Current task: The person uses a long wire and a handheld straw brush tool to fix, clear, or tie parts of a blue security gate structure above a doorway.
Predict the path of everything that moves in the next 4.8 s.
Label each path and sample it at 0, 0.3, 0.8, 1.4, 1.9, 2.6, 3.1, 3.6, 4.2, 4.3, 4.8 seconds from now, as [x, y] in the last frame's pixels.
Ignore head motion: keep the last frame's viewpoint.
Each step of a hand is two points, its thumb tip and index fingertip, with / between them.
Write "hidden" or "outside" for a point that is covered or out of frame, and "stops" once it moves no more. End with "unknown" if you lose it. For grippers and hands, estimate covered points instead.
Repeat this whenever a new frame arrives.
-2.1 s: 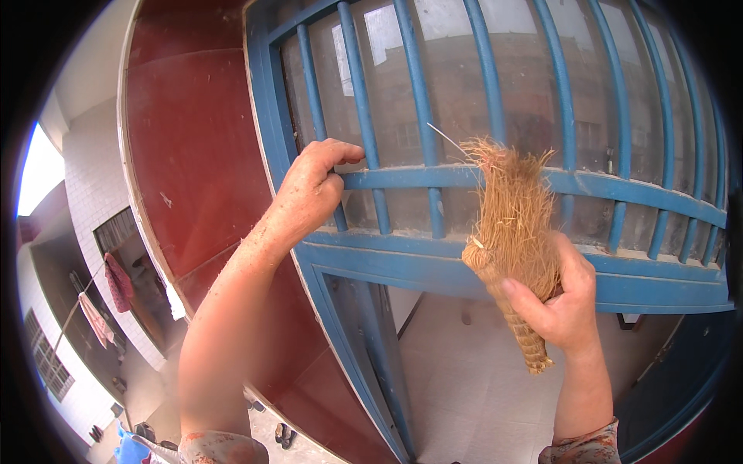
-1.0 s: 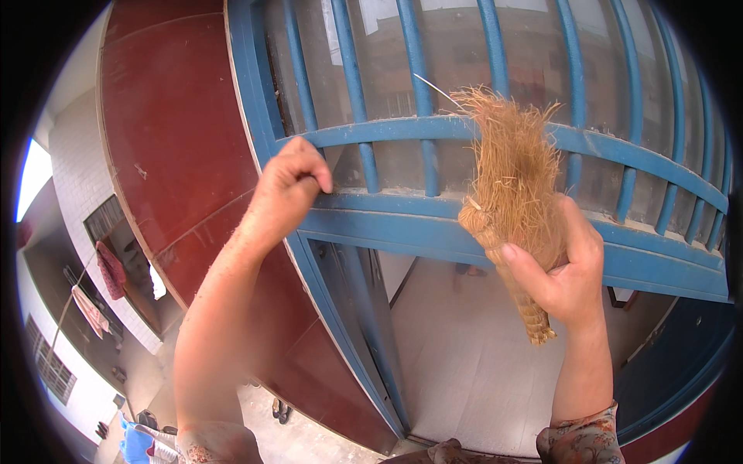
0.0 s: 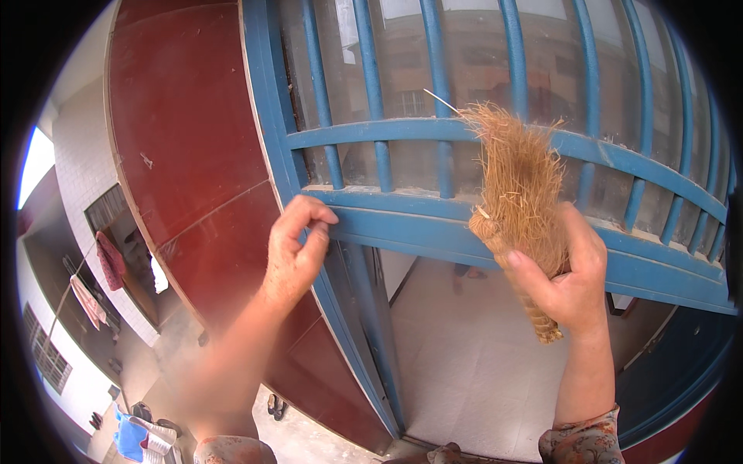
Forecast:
straw hand brush: [518, 218] [467, 260] [351, 281] [344, 251] stops
long thin white wire: [447, 104] [386, 171] [461, 189] [530, 181] [570, 247] [577, 270] [571, 277] [589, 281] [533, 187] [552, 166] [520, 166]
left hand: [329, 231]/[338, 222] [450, 332]/[435, 251] [344, 291]/[335, 274] [334, 261]/[325, 245] [330, 259]/[324, 242] [333, 266]/[325, 249] unknown
right hand: [519, 251]/[547, 228] [464, 299]/[488, 271] [496, 215]/[473, 178] [431, 221]/[424, 206] [434, 231]/[405, 187] [448, 235]/[413, 185] [438, 234]/[406, 187] [441, 234]/[417, 190] [414, 184]/[403, 181] [421, 164]/[398, 162] [409, 170]/[402, 165]

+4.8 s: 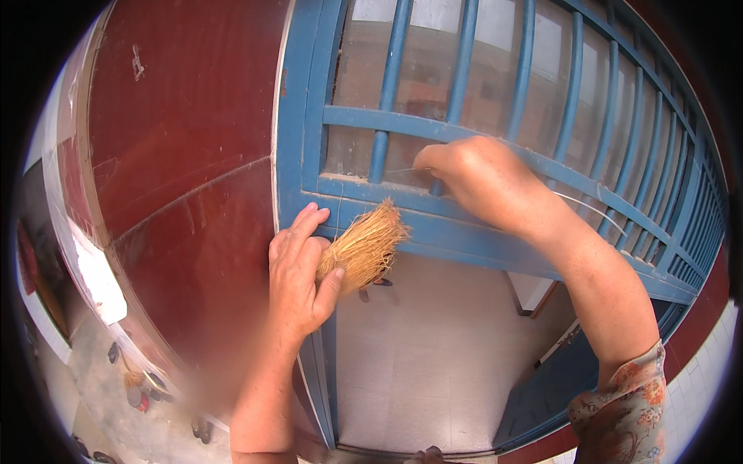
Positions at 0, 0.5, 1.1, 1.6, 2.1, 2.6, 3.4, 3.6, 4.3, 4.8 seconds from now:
straw hand brush: [358, 255] [359, 256] [359, 255] [358, 254] [360, 251] [356, 257] [362, 158] [344, 156] [325, 158] [337, 56]
long thin white wire: [557, 194] [468, 137] [543, 87] [549, 189] [584, 190] [564, 220] [510, 203] [486, 245] [405, 272] [443, 244]
left hand: [338, 272]/[329, 254] [338, 271]/[331, 254] [337, 273]/[330, 255] [338, 271]/[331, 251] [340, 269]/[333, 251] [344, 273]/[333, 250] [360, 138]/[351, 112] [350, 141]/[339, 108] [335, 130]/[316, 98] [321, 140]/[312, 114]
right hand: [449, 177]/[439, 171] [504, 143]/[489, 135] [430, 165]/[420, 160] [420, 192]/[410, 182] [438, 165]/[409, 156] [454, 194]/[427, 186] [515, 209]/[503, 187] [490, 269]/[490, 248] [410, 296]/[412, 277] [458, 70]/[466, 53]

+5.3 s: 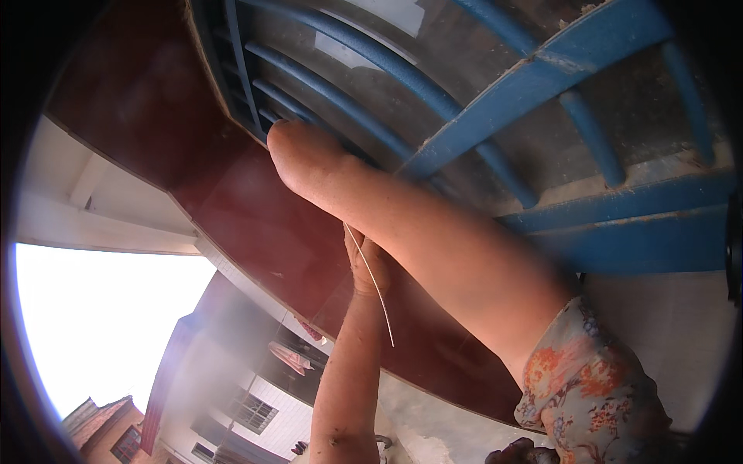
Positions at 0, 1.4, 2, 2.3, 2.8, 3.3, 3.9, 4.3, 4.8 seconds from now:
straw hand brush: hidden [409, 227] [407, 227] [408, 227] [408, 230] [411, 225] [384, 266] [410, 249] [314, 216]
long thin white wire: [352, 234] [428, 60] [404, 119] [412, 92] [404, 94] [383, 125] [433, 170] [321, 90] [314, 102]
left hand: [380, 219]/[373, 201] [397, 216]/[389, 215] [399, 218]/[388, 215] [400, 219]/[388, 216] [400, 218]/[388, 214] [400, 219]/[389, 216] [346, 245]/[361, 203] [349, 226]/[376, 180] [269, 181]/[270, 172]
right hand: [288, 147]/[288, 145] [311, 87]/[305, 87] [302, 87]/[297, 79] [296, 83]/[291, 72] [297, 81]/[288, 71] [299, 110]/[287, 101] [340, 130]/[335, 125] [336, 168]/[352, 168] [353, 121]/[346, 131]

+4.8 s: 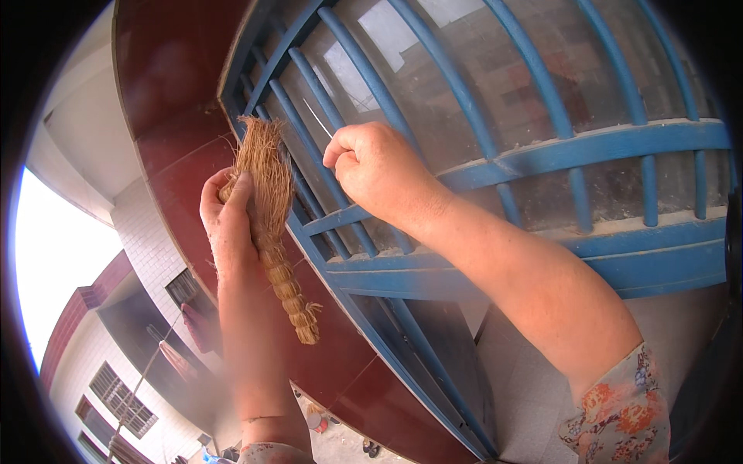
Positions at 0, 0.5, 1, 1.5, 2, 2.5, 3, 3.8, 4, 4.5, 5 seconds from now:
straw hand brush: [268, 220] [240, 142] [223, 191] [249, 251] [262, 269] [207, 197] [206, 208] [239, 214] [235, 194] [220, 186] [261, 236]
long thin white wire: [323, 125] [306, 158] [302, 173] [402, 249] [307, 203] [305, 202] [308, 209] [318, 174] [322, 180] [314, 184] [407, 244]
left hand: [243, 174]/[243, 166] [252, 125]/[251, 119] [241, 134]/[249, 115] [254, 208]/[262, 191] [272, 210]/[277, 194] [226, 130]/[225, 124] [227, 147]/[231, 138] [250, 160]/[251, 137] [249, 145]/[259, 108] [249, 135]/[261, 124] [261, 179]/[273, 169]
right hand: [346, 153]/[335, 159] [341, 171]/[331, 182] [338, 185]/[331, 196] [337, 177]/[323, 173] [330, 212]/[313, 212] [327, 195]/[314, 196] [336, 204]/[325, 208] [341, 182]/[325, 173] [338, 189]/[324, 179] [334, 187]/[321, 185] [342, 180]/[325, 174]

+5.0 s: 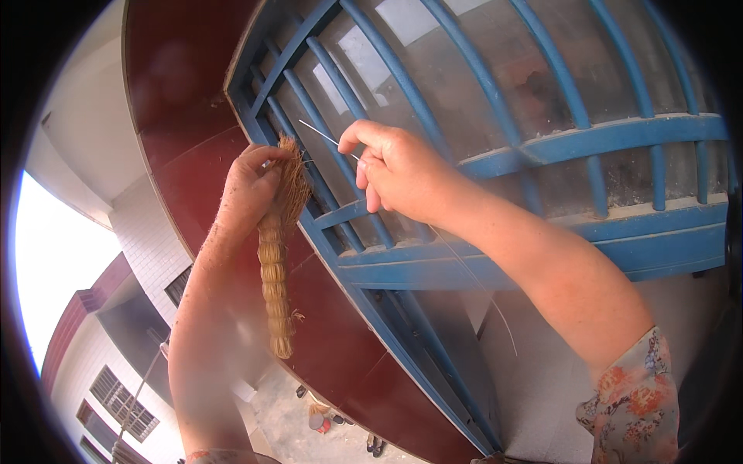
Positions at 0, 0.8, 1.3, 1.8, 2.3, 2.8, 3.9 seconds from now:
straw hand brush: [276, 226] [351, 297] [435, 330] [573, 357] [565, 349] [576, 355] [581, 353]
long thin white wire: [432, 230] [339, 241] [391, 286] [286, 226] [309, 231] [313, 236] [302, 219]
left hand: [277, 168]/[289, 158] [333, 224]/[352, 233] [393, 280]/[405, 298] [291, 195]/[305, 196] [295, 154]/[299, 147] [294, 130]/[301, 127] [291, 129]/[294, 126]
right hand: [367, 166]/[349, 160] [352, 199]/[332, 156] [445, 275]/[457, 217] [602, 306]/[618, 276] [619, 283]/[627, 267] [616, 306]/[633, 279] [610, 299]/[618, 277]

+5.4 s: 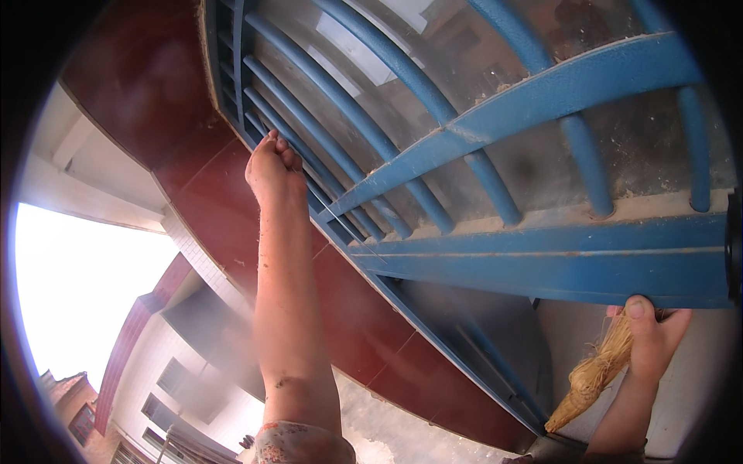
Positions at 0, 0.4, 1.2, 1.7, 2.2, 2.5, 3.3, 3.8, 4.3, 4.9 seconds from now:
straw hand brush: [596, 371] [595, 370] [597, 369] [595, 370] [600, 372] [600, 370] [616, 355] [627, 359] [630, 358] [649, 366]
long thin white wire: [313, 197] [328, 211] [314, 200] [311, 203] hidden hidden [339, 163] [337, 178] [344, 156] [373, 156]
left hand: [275, 138]/[278, 130] [286, 150]/[286, 140] [277, 142]/[280, 138] [274, 125]/[275, 124] [276, 135]/[278, 134] [267, 126]/[271, 123] [295, 122]/[294, 114] [299, 118]/[295, 106] [294, 114]/[288, 101] [313, 122]/[310, 113]
right hand: [637, 290]/[658, 267] [633, 291]/[654, 267] [632, 291]/[651, 265] [635, 299]/[657, 281] [656, 321]/[674, 297] [659, 317]/[675, 294] [646, 278]/[665, 247] [655, 272]/[671, 244] [659, 263]/[665, 250] [680, 292]/[688, 280]

